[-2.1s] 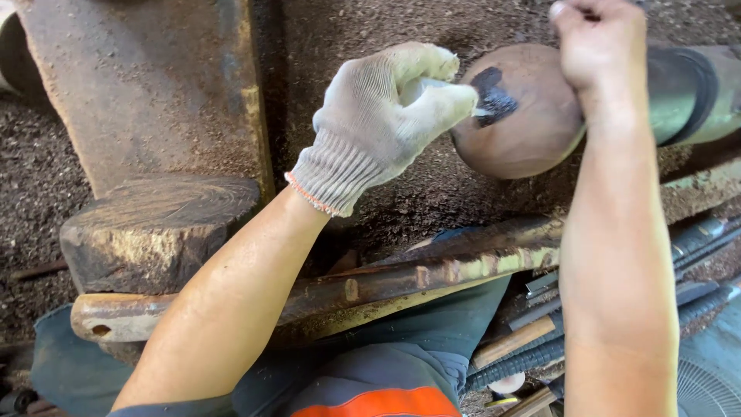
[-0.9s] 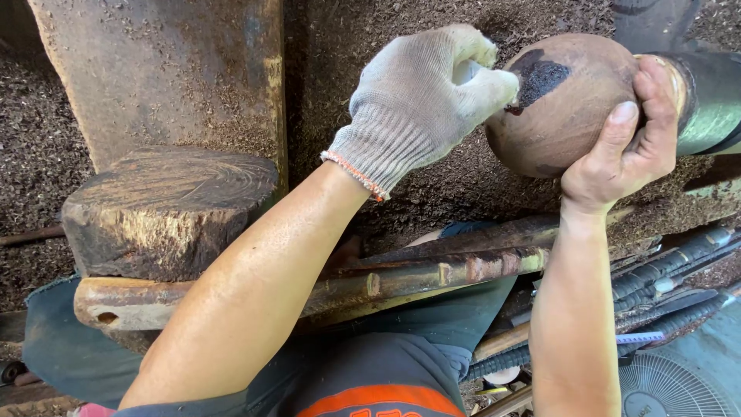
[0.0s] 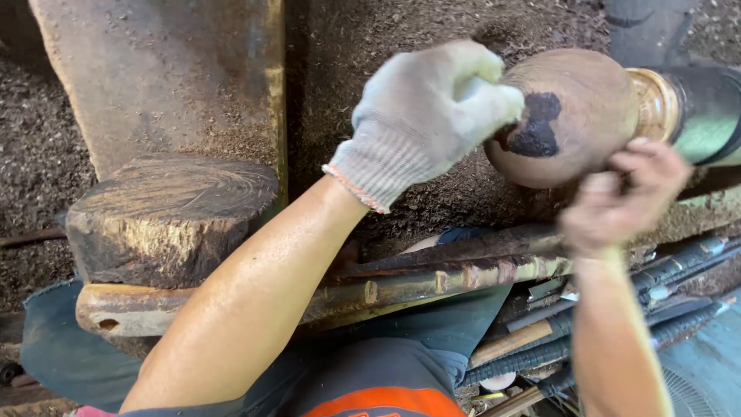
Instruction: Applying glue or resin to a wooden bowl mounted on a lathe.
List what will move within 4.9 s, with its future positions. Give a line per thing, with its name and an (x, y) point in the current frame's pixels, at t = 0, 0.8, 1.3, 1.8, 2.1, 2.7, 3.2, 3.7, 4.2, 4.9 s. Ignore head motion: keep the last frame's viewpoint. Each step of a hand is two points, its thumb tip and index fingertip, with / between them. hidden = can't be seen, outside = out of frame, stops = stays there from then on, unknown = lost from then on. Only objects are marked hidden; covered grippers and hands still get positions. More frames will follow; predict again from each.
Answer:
small plastic glue bottle with nozzle: (475, 93) (468, 103) (470, 87) (466, 99) (452, 90) (429, 88) (423, 76) (420, 76) (438, 81) (475, 109)
round wooden vase-shaped bowl: (562, 117) (556, 122) (561, 109) (550, 120) (548, 118) (555, 111) (550, 114) (553, 115) (548, 113) (543, 110)
left hand: (516, 98)/(491, 74) (517, 117)/(497, 90) (521, 97)/(502, 73) (496, 78)/(492, 74) (477, 58)/(482, 63) (454, 68)/(446, 73) (450, 59)/(440, 58) (450, 54)/(440, 57) (468, 65)/(456, 61) (509, 123)/(500, 77)
right hand: (600, 162)/(635, 145) (605, 85)/(598, 59) (632, 78)/(619, 53) (543, 20)/(534, 34) (529, 30)/(523, 46) (618, 90)/(609, 71) (559, 39)/(553, 41) (599, 67)/(583, 55) (599, 106)/(594, 70) (646, 19)/(605, 10)

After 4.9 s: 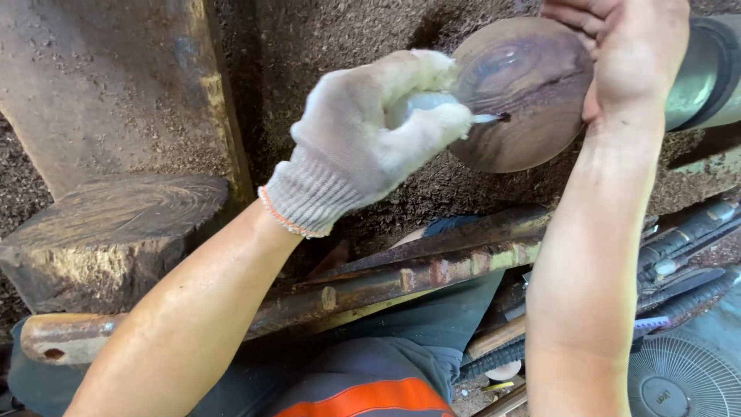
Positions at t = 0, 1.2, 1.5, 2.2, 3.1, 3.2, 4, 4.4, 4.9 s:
small plastic glue bottle with nozzle: (424, 110) (445, 187) (457, 205) (467, 208) (483, 185) (496, 185) (509, 185) (385, 98) (362, 70)
handful of brown sawdust: hidden hidden hidden (619, 209) (697, 74) (698, 64) (689, 59) (658, 174) (550, 95)
left hand: (460, 123)/(450, 71) (455, 196)/(450, 149) (473, 208)/(463, 172) (480, 208)/(478, 181) (504, 183)/(499, 133) (521, 182)/(518, 132) (527, 186)/(530, 144) (395, 82)/(388, 36) (363, 43)/(362, 7)
right hand: outside (364, 213)/(345, 185) (340, 155)/(321, 151) (585, 185)/(607, 180) (681, 48)/(734, 36) (677, 45)/(738, 26) (664, 39)/(729, 18) (626, 149)/(659, 146) (525, 83)/(547, 67)

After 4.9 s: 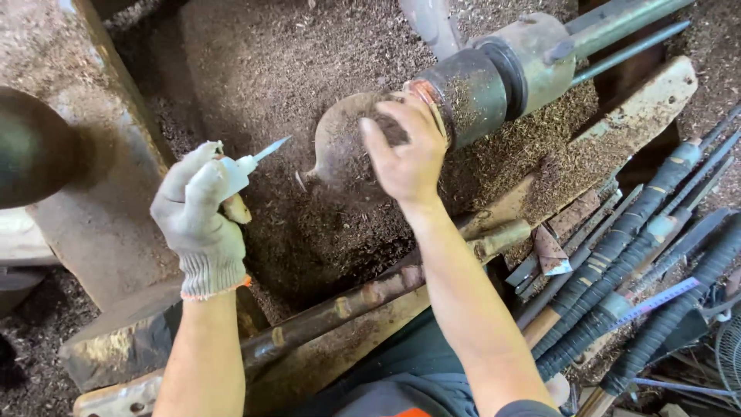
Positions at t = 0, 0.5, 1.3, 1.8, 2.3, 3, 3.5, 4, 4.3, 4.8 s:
small plastic glue bottle with nozzle: (227, 180) (232, 179) (205, 178) (184, 178) (261, 193) (345, 188) (326, 202) (348, 190) (364, 174) (385, 172)
handful of brown sawdust: (384, 131) (356, 143) hidden hidden hidden hidden hidden hidden hidden hidden
left hand: (211, 169)/(217, 151) (216, 167)/(223, 147) (177, 166)/(189, 145) (150, 167)/(162, 145) (241, 181)/(249, 160) (365, 182)/(347, 155) (348, 197)/(329, 171) (362, 182)/(346, 155) (382, 167)/(364, 140) (402, 166)/(386, 140)
right hand: (360, 133)/(371, 117) (347, 178)/(363, 135) (365, 212)/(379, 149) (308, 189)/(316, 127) (457, 85)/(455, 73) (465, 72)/(459, 63) (467, 70)/(459, 62) (469, 65)/(462, 61) stops

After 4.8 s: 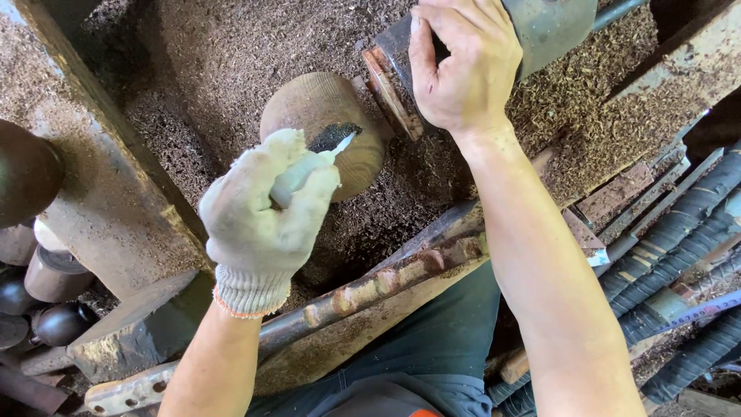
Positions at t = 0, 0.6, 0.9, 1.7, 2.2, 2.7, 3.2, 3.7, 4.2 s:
small plastic glue bottle with nozzle: (299, 177) (280, 190) (278, 196) (189, 178) (188, 182) (190, 185) (165, 189) stops
round wooden vase-shaped bowl: (322, 136) (327, 128) (328, 141) (328, 141) (354, 143) (345, 155) (351, 153) (357, 149) (332, 151)
left hand: (323, 167)/(296, 139) (297, 181)/(276, 159) (292, 187)/(271, 165) (173, 173)/(172, 153) (170, 175)/(169, 152) (170, 181)/(171, 159) (138, 187)/(150, 160) (132, 187)/(148, 158) (128, 194)/(152, 167)
right hand: (426, 20)/(420, 11) (445, 44)/(438, 26) (435, 153)/(430, 150) (404, 208)/(401, 196) (340, 192)/(354, 173) (326, 197)/(328, 156) (316, 187)/(321, 126) (318, 224)/(291, 192) (312, 210)/(358, 134)

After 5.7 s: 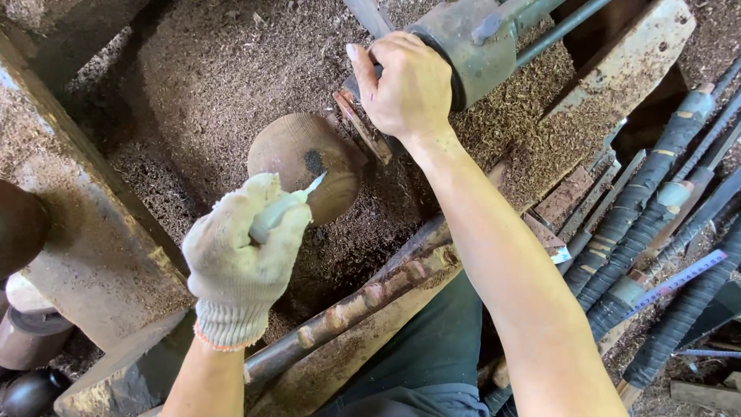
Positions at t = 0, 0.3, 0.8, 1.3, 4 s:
small plastic glue bottle with nozzle: (276, 215) (261, 216) (292, 206) (306, 199) (153, 236)
round wooden vase-shaped bowl: (303, 168) (303, 169) (303, 167) (303, 164) (386, 137)
left hand: (297, 205)/(273, 181) (281, 201)/(260, 183) (317, 195)/(291, 171) (327, 187)/(304, 161) (136, 250)/(162, 203)
right hand: (350, 46)/(374, 66) (350, 45)/(373, 70) (352, 44)/(378, 72) (350, 42)/(376, 71) (436, 27)/(432, 35)

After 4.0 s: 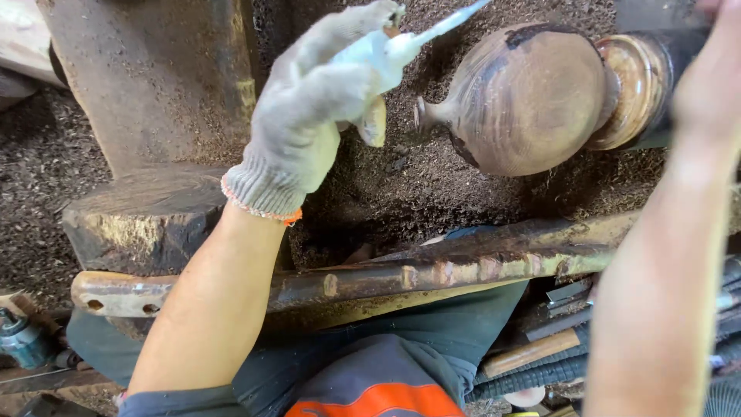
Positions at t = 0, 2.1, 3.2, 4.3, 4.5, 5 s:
small plastic glue bottle with nozzle: (366, 63) (354, 166) (360, 185) (507, 189) (528, 190) (554, 188)
round wooden vase-shaped bowl: (527, 101) (506, 89) (487, 114) (523, 114) stops
left hand: (361, 70)/(384, 23) (372, 174)/(359, 125) (381, 197)/(359, 147) (531, 183)/(523, 142) (552, 183)/(548, 132) (572, 184)/(575, 138)
right hand: (728, 23)/(700, 28) (624, 58)/(618, 56) (633, 18)/(608, 39) (535, 252)/(537, 246) stops

